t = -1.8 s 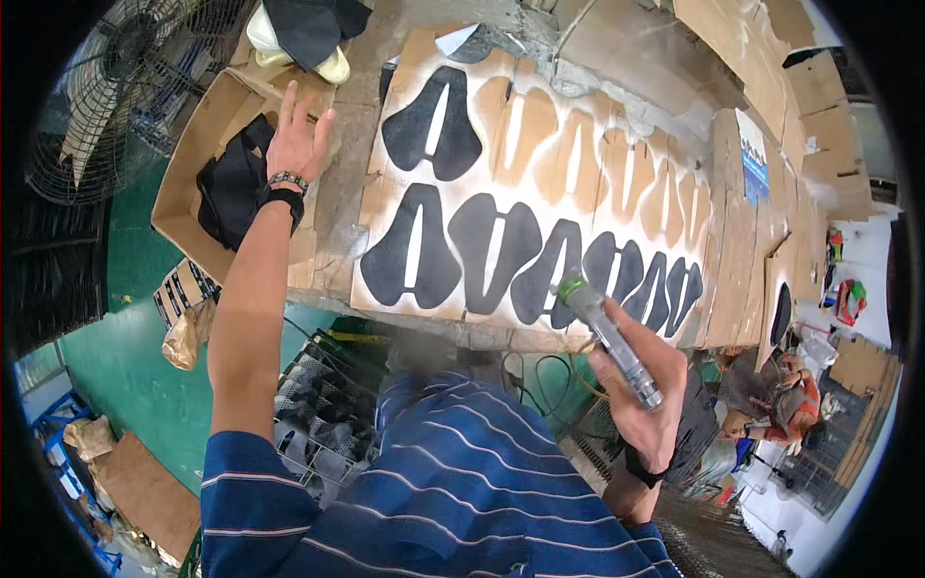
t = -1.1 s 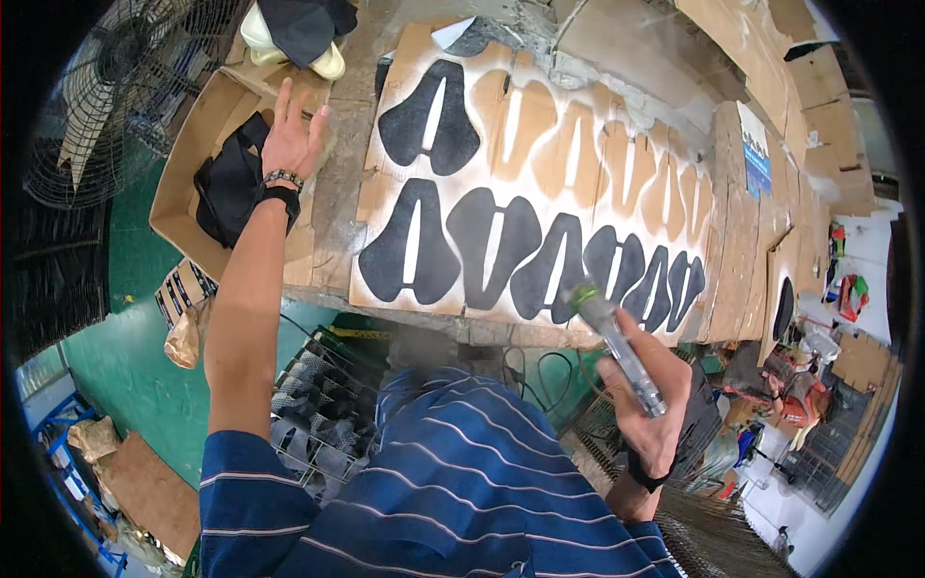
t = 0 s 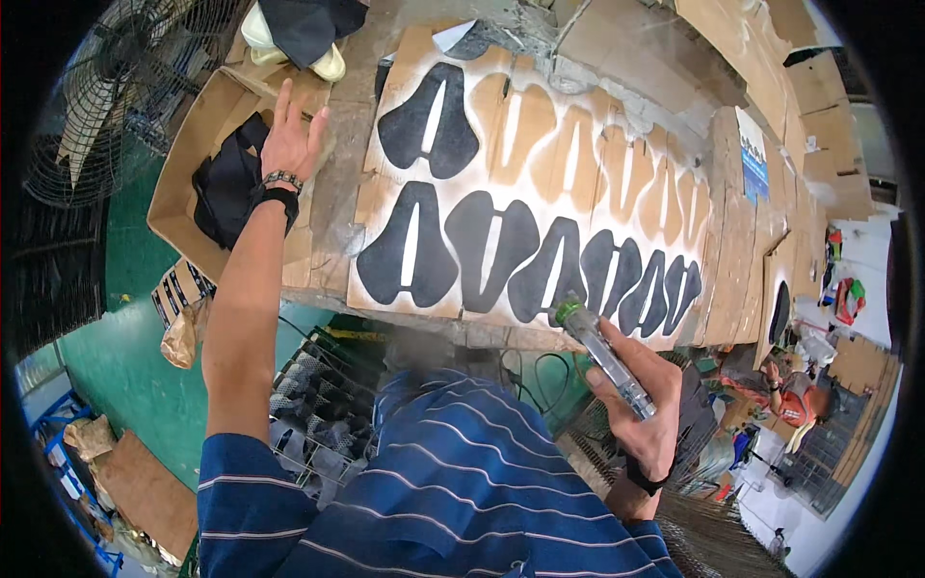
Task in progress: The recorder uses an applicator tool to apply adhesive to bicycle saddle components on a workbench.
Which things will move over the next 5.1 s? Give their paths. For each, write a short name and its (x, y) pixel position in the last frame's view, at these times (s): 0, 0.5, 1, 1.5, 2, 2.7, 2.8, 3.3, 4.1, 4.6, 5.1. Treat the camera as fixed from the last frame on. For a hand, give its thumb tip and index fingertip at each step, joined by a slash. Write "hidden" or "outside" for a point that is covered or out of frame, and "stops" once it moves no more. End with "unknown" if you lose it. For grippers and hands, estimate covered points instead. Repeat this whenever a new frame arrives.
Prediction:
silver spray gun with green collar: (604, 354) (630, 358) (620, 350) (590, 364) (601, 380) (629, 389) (616, 402) (639, 386) (575, 395) (559, 391) (558, 397)
left hand: (323, 111)/(305, 91) (324, 109)/(305, 90) (322, 111)/(303, 93) (324, 111)/(304, 92) (323, 111)/(304, 93) (322, 110)/(304, 91) (323, 111)/(305, 93) (322, 113)/(303, 91) (251, 195)/(239, 182) (237, 190)/(232, 190) (228, 190)/(225, 195)
right hand: (596, 378)/(605, 320) (617, 380)/(635, 326) (607, 374)/(629, 311) (575, 386)/(593, 323) (587, 397)/(603, 344) (611, 414)/(623, 363) (608, 419)/(616, 370) (614, 402)/(639, 361) (565, 408)/(578, 377) (549, 405)/(562, 376) (548, 408)/(562, 380)

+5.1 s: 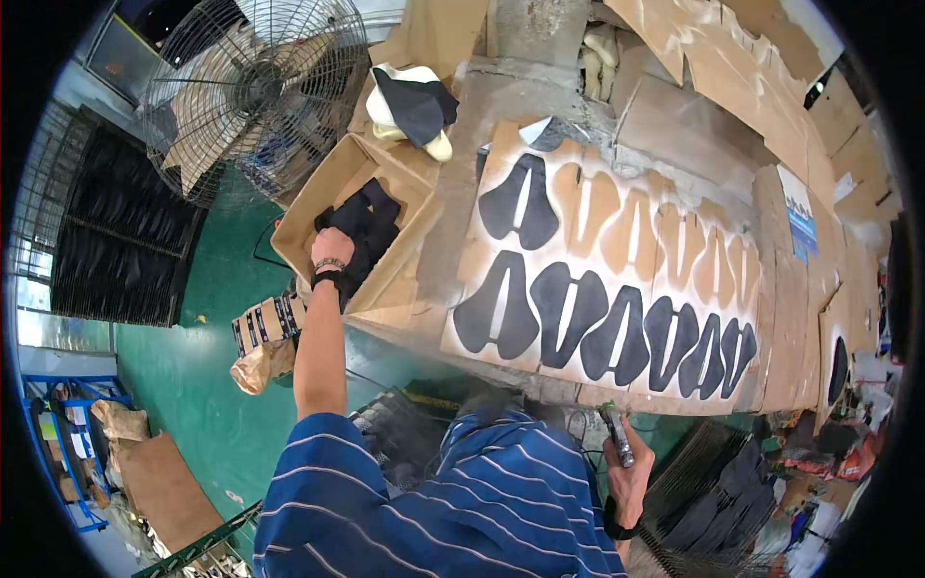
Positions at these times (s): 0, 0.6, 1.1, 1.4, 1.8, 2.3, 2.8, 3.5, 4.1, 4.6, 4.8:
silver spray gun with green collar: (619, 435) (610, 438) (598, 440) (610, 441) (641, 426) (639, 417) (626, 414) stops
black slotted saddle cover piece: hidden (349, 234) (344, 236) (329, 206) (480, 183) (593, 202) (604, 196) (586, 204) (575, 201) stops
left hand: (342, 238)/(337, 241) (337, 248)/(329, 249) (333, 238)/(325, 246) (314, 182)/(313, 181) (457, 134)/(460, 130) (598, 172)/(593, 171) (613, 179)/(608, 176) (564, 202)/(548, 215) (542, 192)/(537, 202) (562, 225)/(542, 231) (566, 232)/(545, 235)
right hand: (609, 445)/(623, 420) (600, 450)/(613, 426) (589, 451)/(601, 425) (600, 448)/(613, 426) (632, 437)/(644, 417) (639, 429)/(642, 414) (631, 427)/(631, 414) stops

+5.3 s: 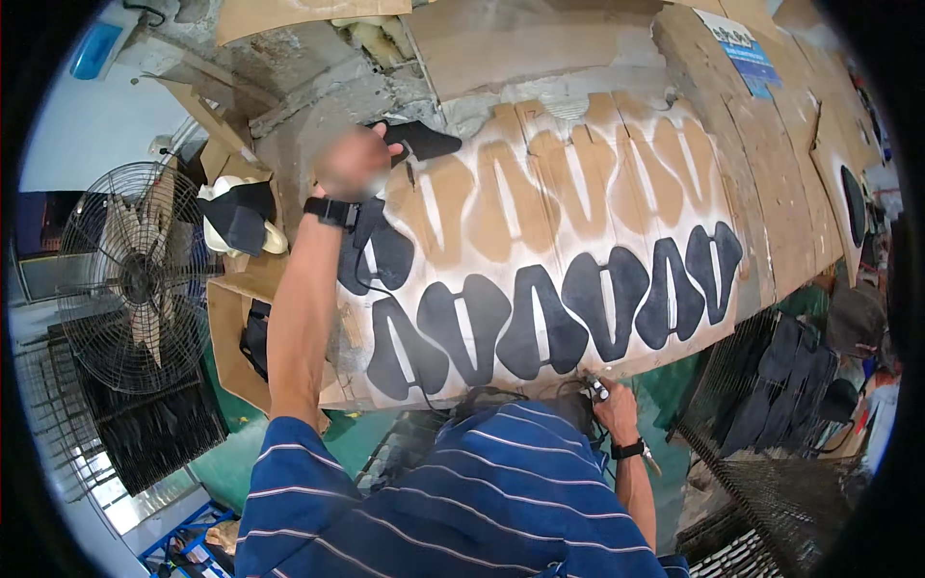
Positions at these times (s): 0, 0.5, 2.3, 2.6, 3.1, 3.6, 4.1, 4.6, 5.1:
black slotted saddle cover piece: (409, 142) (436, 196) stops
left hand: (378, 124)/(378, 132) (443, 244)/(444, 252) (389, 189)/(375, 184) (397, 198)/(388, 188) (431, 256)/(414, 249) (438, 251)/(429, 274) (441, 252)/(432, 272) (431, 240)/(415, 241) (410, 199)/(415, 172)

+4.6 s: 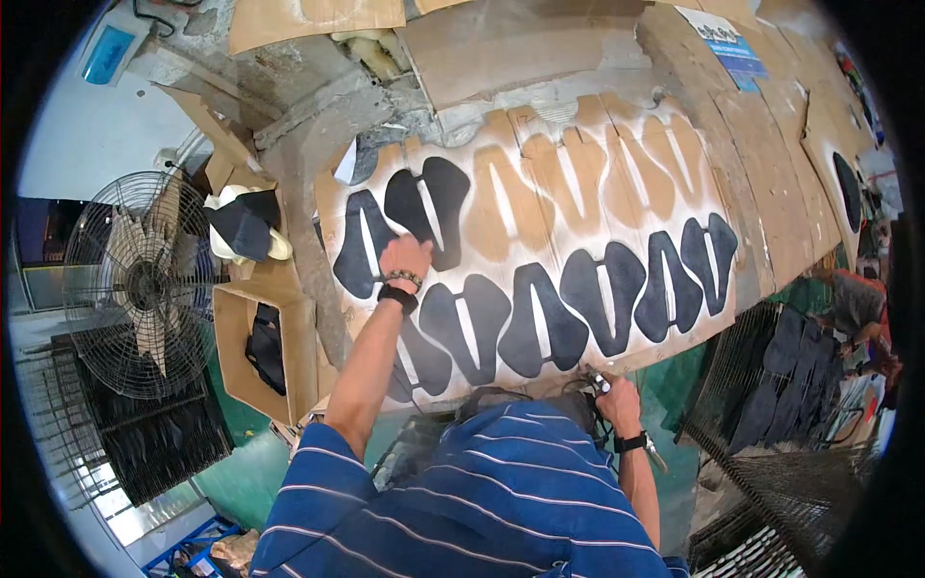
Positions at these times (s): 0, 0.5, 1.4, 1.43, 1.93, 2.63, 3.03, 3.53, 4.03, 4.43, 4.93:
silver spray gun with green collar: (597, 381) (598, 383) (598, 378) (600, 378) (645, 397) (636, 428) (573, 438) (557, 414) (571, 406) (583, 397) (578, 403)
left hand: (428, 244)/(413, 246) (407, 206)/(411, 180) (453, 289)/(455, 263) (455, 289)/(456, 263) (458, 288)/(456, 266) (447, 287)/(452, 269) (458, 290)/(457, 272) (457, 290)/(459, 268) (460, 294)/(459, 266) (459, 293)/(458, 263) (457, 297)/(461, 271)
right hand: (606, 391)/(603, 379) (605, 393)/(602, 380) (604, 391)/(602, 376) (603, 392)/(602, 375) (644, 410)/(651, 385) (630, 441)/(636, 388) (577, 472)/(577, 387) (569, 431)/(551, 353) (578, 425)/(565, 349) (580, 417)/(580, 347) (574, 427)/(572, 362)

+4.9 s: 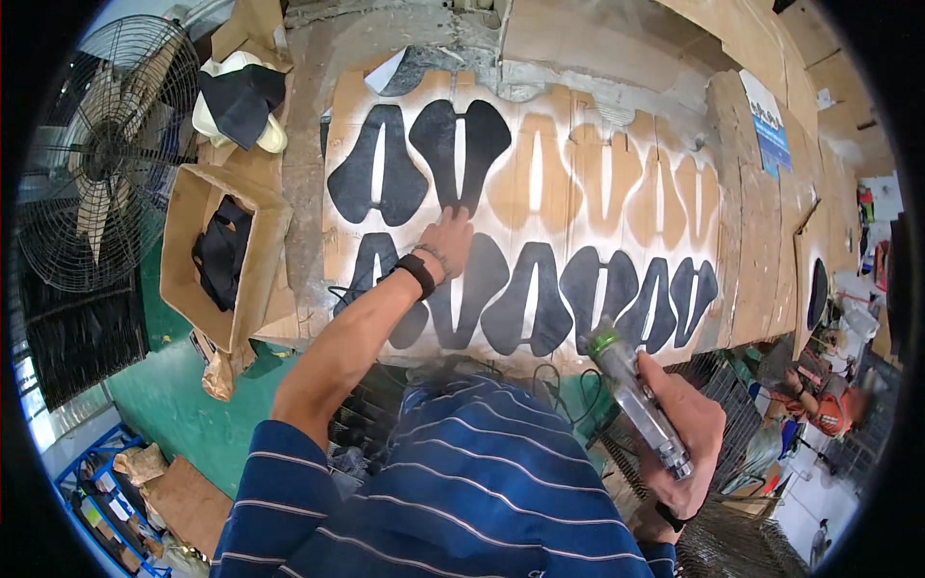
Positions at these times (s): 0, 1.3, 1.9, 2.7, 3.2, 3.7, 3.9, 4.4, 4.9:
silver spray gun with green collar: (639, 402) (659, 344) (633, 370) (653, 360) (635, 375) (634, 378) (630, 375) (634, 383) (618, 372)
left hand: (453, 251)/(465, 225) (458, 253)/(463, 238) (461, 259)/(465, 247) (451, 260)/(460, 250) (452, 260)/(461, 251) (451, 263)/(463, 254) (460, 281)/(480, 272) (256, 201)/(240, 183) (255, 197)/(233, 183)
right hand: (627, 424)/(643, 362) (631, 368)/(667, 303) (630, 398)/(638, 326) (635, 383)/(662, 319) (620, 399)/(644, 332) (621, 399)/(646, 331) (613, 398)/(641, 328) (631, 414)/(646, 333) (608, 401)/(626, 322)

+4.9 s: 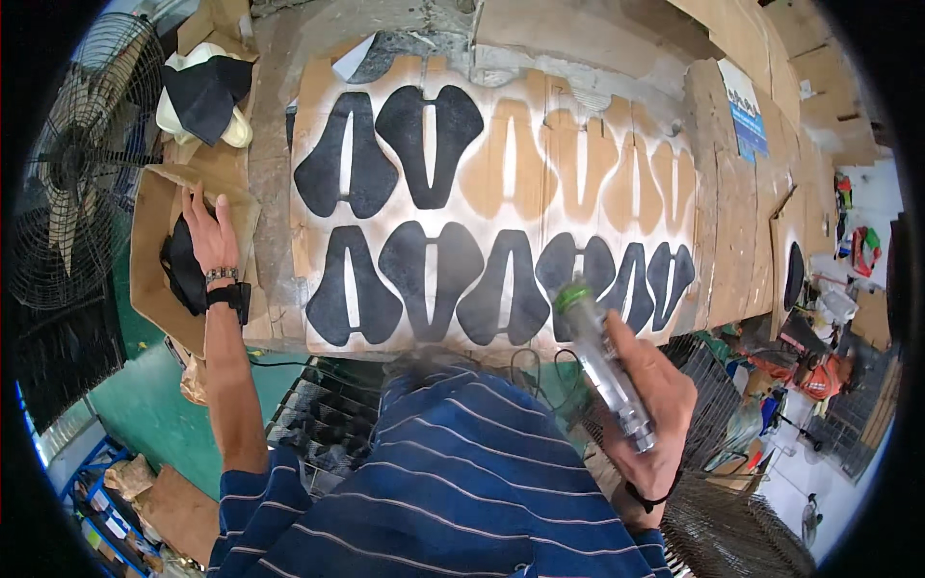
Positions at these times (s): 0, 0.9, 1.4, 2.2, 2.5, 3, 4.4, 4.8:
silver spray gun with green collar: (604, 367) (583, 392) (575, 365) (597, 380) (602, 378) (599, 394) (623, 372) (617, 377)
right hand: (595, 395)/(611, 316) (595, 423)/(586, 343) (569, 386)/(584, 314) (580, 406)/(598, 337) (581, 406)/(606, 331) (589, 421)/(599, 350) (608, 394)/(630, 330) (613, 398)/(621, 337)

